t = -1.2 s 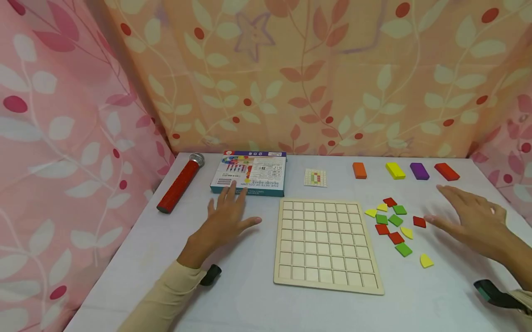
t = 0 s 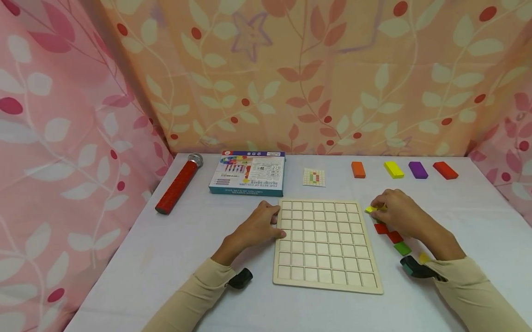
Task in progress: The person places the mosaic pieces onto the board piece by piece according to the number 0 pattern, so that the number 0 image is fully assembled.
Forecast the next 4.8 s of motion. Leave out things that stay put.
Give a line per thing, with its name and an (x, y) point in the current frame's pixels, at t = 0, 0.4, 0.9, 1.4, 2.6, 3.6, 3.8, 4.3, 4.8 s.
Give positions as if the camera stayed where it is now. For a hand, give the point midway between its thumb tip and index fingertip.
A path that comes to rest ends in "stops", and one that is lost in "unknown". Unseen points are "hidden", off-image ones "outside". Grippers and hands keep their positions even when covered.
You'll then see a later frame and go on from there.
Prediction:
yellow quarter-circle tile: (370, 209) (345, 208) (313, 213) stops
yellow quarter-circle tile: (381, 207) (381, 207) (381, 207) (381, 207) (381, 207) (378, 204) (369, 203) (334, 212) (330, 216)
right hand: (371, 214) (345, 210) (312, 214) (304, 216) (370, 207) (378, 208) (368, 207) (333, 216) (328, 217)

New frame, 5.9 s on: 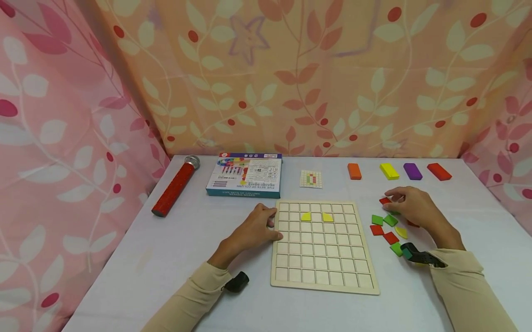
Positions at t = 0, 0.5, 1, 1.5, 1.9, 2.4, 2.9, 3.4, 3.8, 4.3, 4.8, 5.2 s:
red square tile: (386, 201) (385, 201) (357, 198) (323, 212) (317, 215) stops
red square tile: (413, 222) (413, 222) (413, 222) (413, 222) (413, 222) (413, 222) (413, 221) (413, 220) (414, 220) (390, 216) (343, 220) (330, 225)
right hand: (385, 203) (386, 203) (357, 201) (323, 214) (316, 216) (318, 216) (369, 205) (411, 222) (413, 223) (388, 220) (340, 223) (326, 229)

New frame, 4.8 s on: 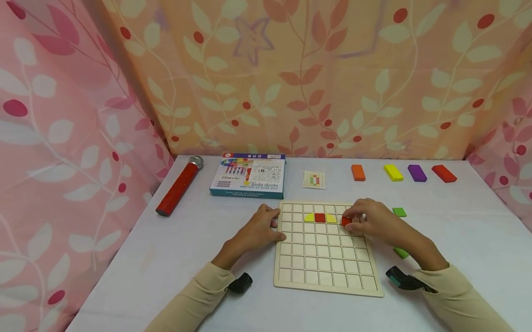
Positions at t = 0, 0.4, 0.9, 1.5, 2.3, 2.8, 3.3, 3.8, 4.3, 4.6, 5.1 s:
red square tile: (347, 221) (333, 226) stops
red square tile: (381, 232) (381, 232) (381, 232) (381, 232) (381, 232) (379, 233) (369, 229) (339, 236) (334, 239) stops
right hand: (343, 224) (329, 230) (331, 231) (335, 229) (381, 233) (378, 237) (365, 234) (335, 239) (331, 242) (335, 240) (373, 235)

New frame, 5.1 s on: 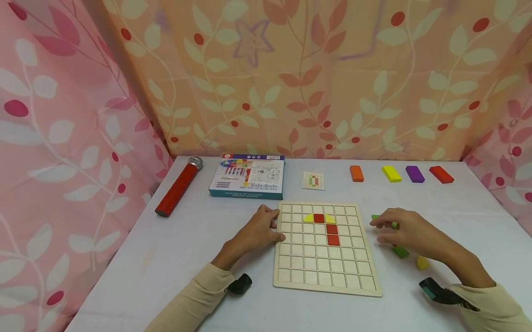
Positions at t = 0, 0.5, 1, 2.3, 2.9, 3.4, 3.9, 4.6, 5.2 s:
red square tile: hidden (393, 239) (390, 238) (338, 248) (334, 251) stops
right hand: (372, 235) (393, 241) (387, 241) (333, 253) (331, 256) (360, 247) (415, 254) (420, 261) (423, 260)

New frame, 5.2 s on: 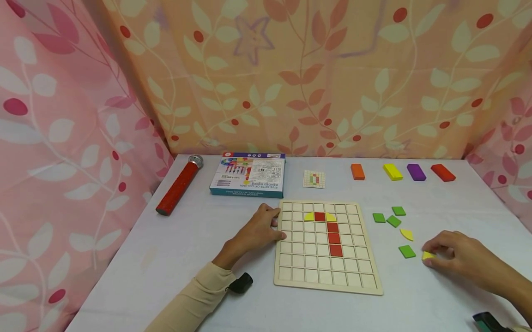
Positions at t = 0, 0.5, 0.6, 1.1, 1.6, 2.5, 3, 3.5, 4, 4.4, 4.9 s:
yellow quarter-circle tile: (428, 255) (387, 251) (377, 250) (339, 262) stops
green square tile: (407, 251) (407, 251) (407, 251) (407, 251) (407, 251) (406, 251) (407, 249) (402, 247) (367, 249) (334, 259) (324, 262)
right hand: (424, 259) (383, 256) (371, 256) (332, 267) (332, 268) (403, 254) (409, 252) (398, 251) (363, 254) (327, 264) (320, 269)

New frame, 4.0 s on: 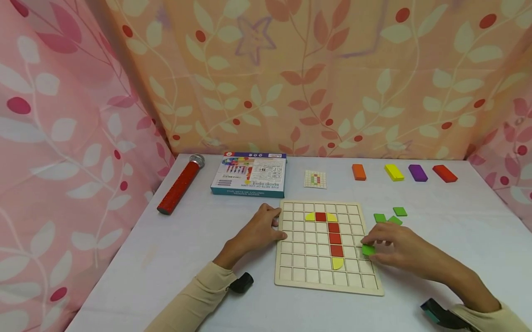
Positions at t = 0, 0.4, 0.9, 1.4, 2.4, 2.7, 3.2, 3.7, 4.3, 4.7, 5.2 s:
green square tile: (368, 250) (334, 259) (325, 262) stops
yellow quarter-circle tile: (407, 234) (407, 234) (407, 234) (407, 234) (408, 235) (406, 233) (365, 237) (328, 260) (312, 261) stops
right hand: (363, 255) (328, 264) (321, 269) (340, 248) (406, 234) (404, 234) (363, 240) (322, 265) (307, 266) (308, 266) (328, 238)

